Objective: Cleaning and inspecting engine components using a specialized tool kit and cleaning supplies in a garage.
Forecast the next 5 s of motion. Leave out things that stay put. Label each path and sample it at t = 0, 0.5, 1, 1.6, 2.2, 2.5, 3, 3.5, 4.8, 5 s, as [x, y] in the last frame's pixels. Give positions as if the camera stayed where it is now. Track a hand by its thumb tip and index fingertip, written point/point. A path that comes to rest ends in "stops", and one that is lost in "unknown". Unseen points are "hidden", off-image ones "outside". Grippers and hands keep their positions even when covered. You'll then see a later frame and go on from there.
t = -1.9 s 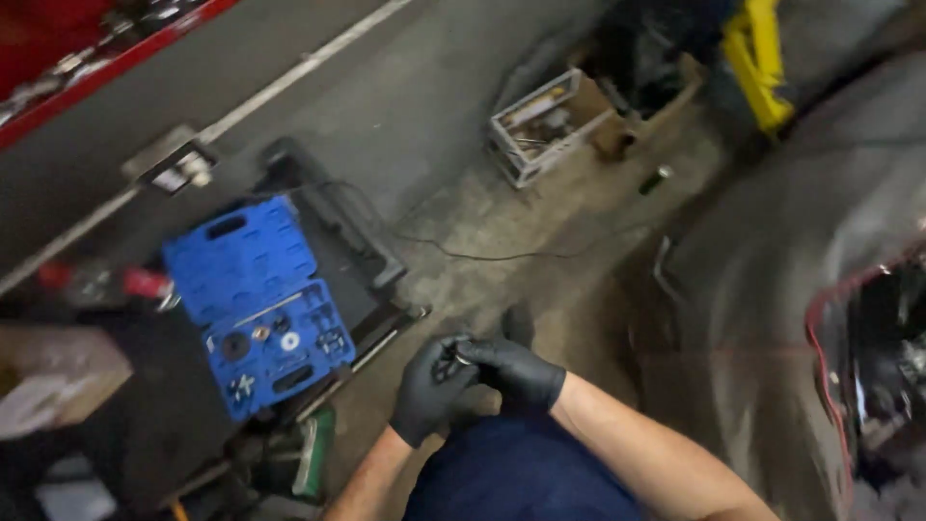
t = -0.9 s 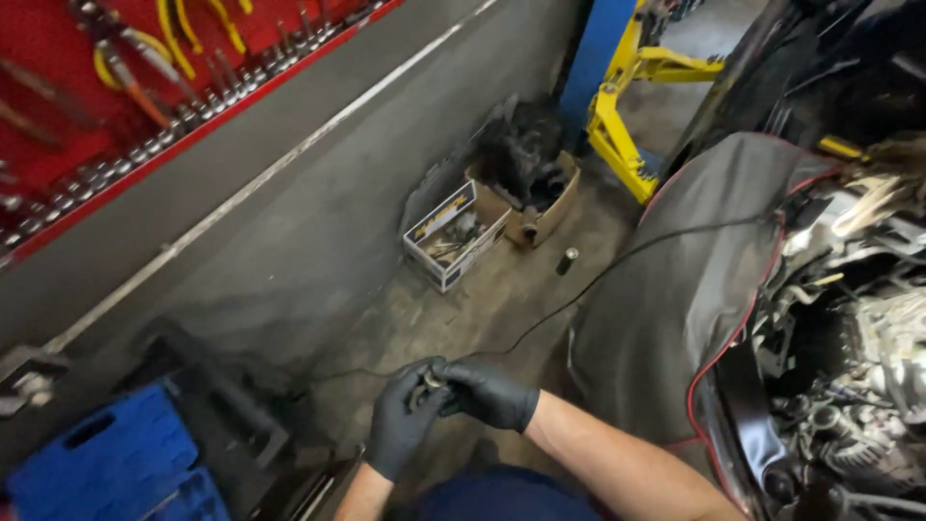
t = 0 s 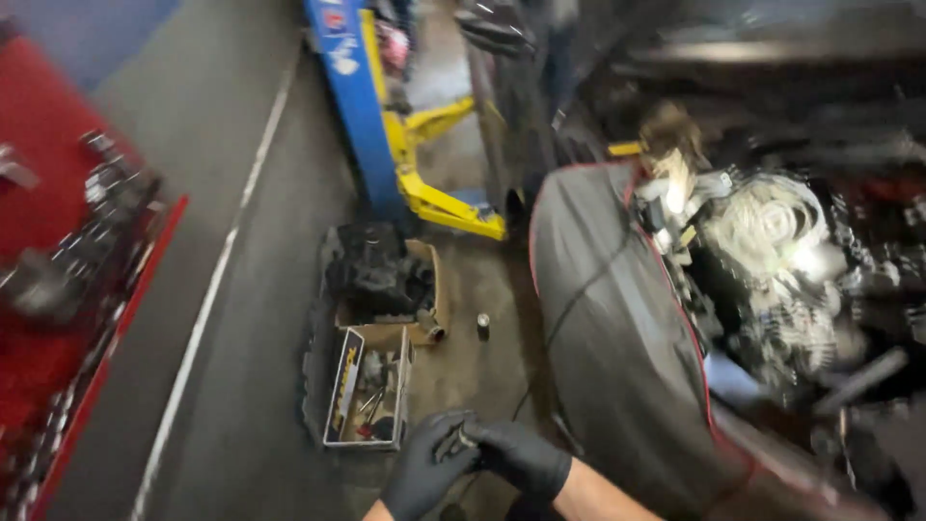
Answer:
black socket tool with brass end: [460, 439] [499, 426] [642, 485] outside [804, 517] [739, 384] [696, 279] [722, 282] [736, 258] [731, 265]
left hand: [477, 448]/[472, 416] [511, 441]/[522, 411] [651, 511]/[664, 475] outside outside/[849, 519] [751, 403]/[760, 376] [703, 293]/[718, 274] [730, 297]/[747, 286] [733, 261]/[756, 248] [732, 261]/[748, 254]
right hand: [464, 429]/[453, 439] [503, 420]/[481, 428] [657, 482]/[641, 485] outside outside/[774, 513] [734, 384]/[713, 375] [705, 276]/[681, 275] [738, 272]/[720, 264] [739, 261]/[713, 262] [735, 273]/[714, 270]

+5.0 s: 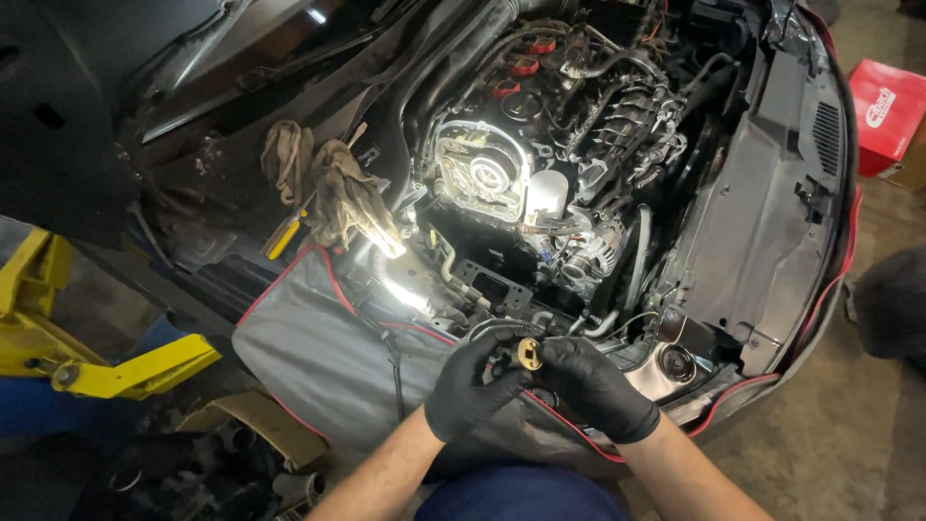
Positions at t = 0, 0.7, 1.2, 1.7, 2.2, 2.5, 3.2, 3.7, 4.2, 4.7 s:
black socket tool with brass end: [527, 353] [528, 345] [527, 343] [494, 223] [489, 188] [489, 183] stops
left hand: [531, 371]/[532, 332] [530, 362]/[529, 329] [531, 361]/[531, 330] [503, 231]/[493, 231] [495, 189]/[488, 186] [499, 182]/[491, 186] [503, 179]/[483, 174] [499, 181]/[487, 175] [495, 188]/[488, 176] [493, 185]/[493, 182]
right hand: [534, 351]/[513, 357] [541, 348]/[519, 349] [543, 347]/[518, 353] [557, 294]/[528, 301] [611, 302]/[582, 310] [594, 304]/[565, 314] [589, 298]/[558, 310] [571, 293]/[541, 310] [595, 303]/[562, 317] [595, 304]/[571, 313]

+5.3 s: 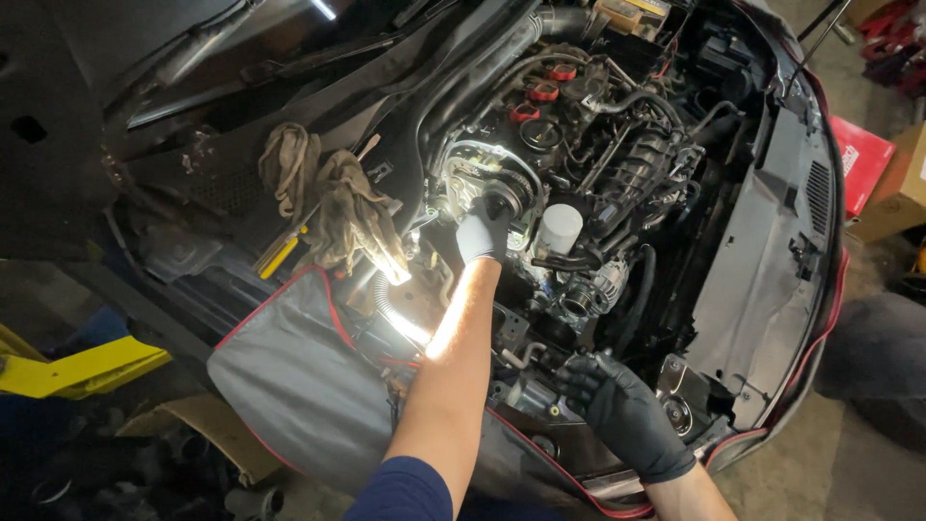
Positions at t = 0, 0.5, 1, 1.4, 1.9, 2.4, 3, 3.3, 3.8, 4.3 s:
left hand: [502, 211]/[487, 209] [498, 208]/[493, 198] [498, 208]/[492, 210] [498, 210]/[483, 212] [487, 194]/[480, 207] [487, 205]/[482, 215] [486, 210]/[485, 214] [497, 206]/[492, 210] [495, 206]/[491, 211] [486, 210]/[484, 215]

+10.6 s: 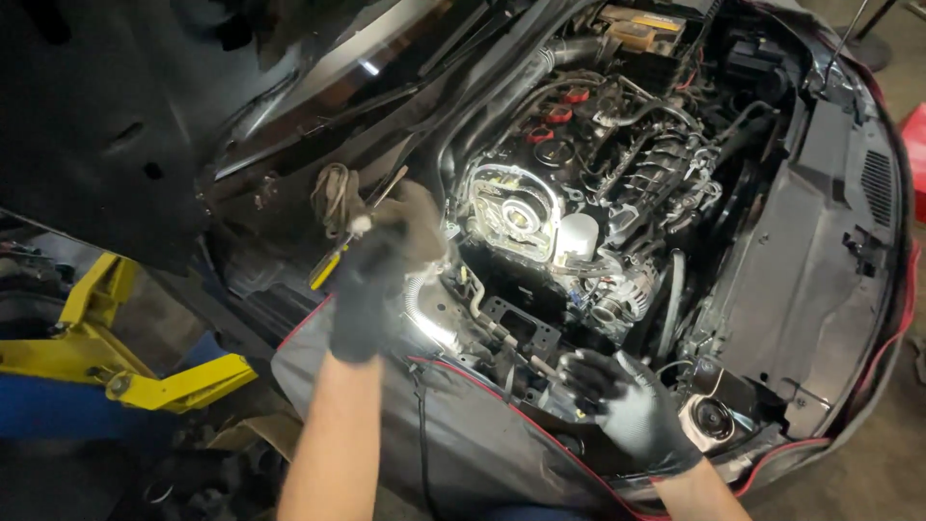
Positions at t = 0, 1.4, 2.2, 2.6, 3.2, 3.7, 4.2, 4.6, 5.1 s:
black socket tool with brass end: [359, 227] [579, 397] hidden hidden hidden hidden hidden hidden hidden
dirty beige rag: [412, 224] [563, 419] [539, 265] [544, 271] [549, 263] [519, 247] [520, 240] stops
left hand: [393, 214]/[385, 213] [556, 425]/[533, 417] [531, 260]/[531, 272] [542, 269]/[546, 273] [545, 251]/[550, 252] [510, 233]/[513, 241] [515, 229]/[511, 223] [518, 222]/[515, 227] [522, 225]/[510, 234]
right hand: [622, 354]/[578, 351] [601, 389]/[582, 376] [596, 359]/[601, 353] [598, 365]/[597, 358] [598, 365]/[596, 361] [599, 368]/[600, 369] [600, 371]/[603, 372] [602, 371]/[600, 366] [600, 369]/[598, 363]

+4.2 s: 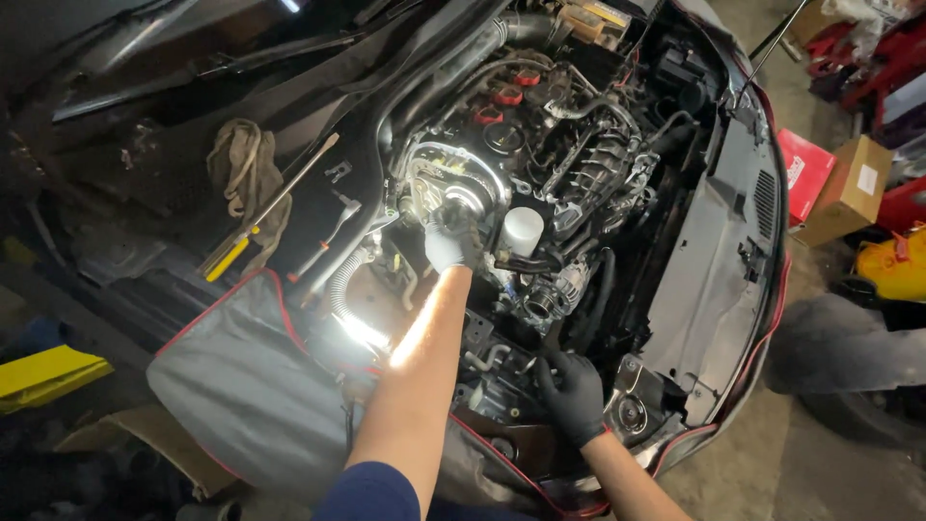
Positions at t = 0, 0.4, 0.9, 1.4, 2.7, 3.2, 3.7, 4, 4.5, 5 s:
dirty beige rag: [459, 220] [460, 215] [456, 214] [459, 217] [457, 214] [464, 212] [450, 153] [443, 153] [444, 151] [466, 164]
left hand: [461, 211]/[457, 204] [466, 204]/[460, 209] [466, 206]/[452, 214] [461, 215]/[457, 210] [466, 208]/[456, 217] [455, 193]/[461, 202] [450, 141]/[445, 151] [437, 163]/[439, 167] [440, 159]/[440, 147] [475, 181]/[478, 177]

